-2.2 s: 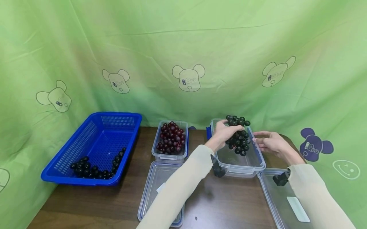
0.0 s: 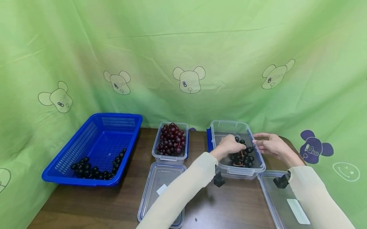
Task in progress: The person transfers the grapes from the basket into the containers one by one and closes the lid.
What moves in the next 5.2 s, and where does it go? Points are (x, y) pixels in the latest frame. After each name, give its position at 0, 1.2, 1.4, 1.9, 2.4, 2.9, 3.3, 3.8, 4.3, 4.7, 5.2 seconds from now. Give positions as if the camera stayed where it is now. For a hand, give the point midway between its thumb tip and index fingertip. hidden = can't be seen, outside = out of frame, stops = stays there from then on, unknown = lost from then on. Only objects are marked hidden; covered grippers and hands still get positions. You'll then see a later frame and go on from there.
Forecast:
black grape bunch: (118, 162) (118, 162) (118, 162) (118, 162) (118, 162) (118, 162) (117, 161) (116, 157) (112, 142) (115, 126) hidden
left hand: (251, 146) (172, 120) (152, 125) (132, 140) (132, 152) (133, 153) (136, 153) (134, 148) (129, 132) (130, 115) unknown

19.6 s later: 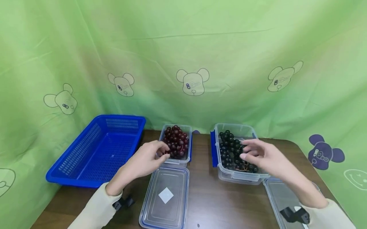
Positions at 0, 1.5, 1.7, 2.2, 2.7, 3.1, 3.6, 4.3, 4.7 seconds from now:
small clear lid with diamond sticker: (166, 196) (164, 198) (165, 199) (166, 201) (168, 207) (172, 194) (174, 169) (175, 137) (175, 130)
left hand: (179, 154) (161, 185) (160, 186) (161, 189) (161, 195) (164, 178) (167, 154) (170, 124) (171, 122)
right hand: (249, 149) (197, 194) (197, 194) (198, 196) (202, 198) (207, 182) (210, 160) (206, 132) (203, 127)

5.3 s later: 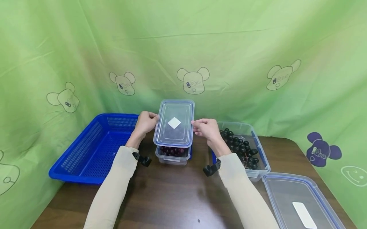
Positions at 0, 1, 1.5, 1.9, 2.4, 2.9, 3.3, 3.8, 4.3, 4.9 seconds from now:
small clear lid with diamond sticker: (174, 123) (175, 110) (173, 124) (173, 129) (174, 133) (173, 136) stops
left hand: (168, 117) (166, 109) (168, 116) (171, 122) (173, 127) (172, 130) (173, 131) (173, 132) stops
right hand: (201, 123) (202, 115) (201, 122) (200, 128) (199, 133) (197, 135) (197, 135) (197, 136) stops

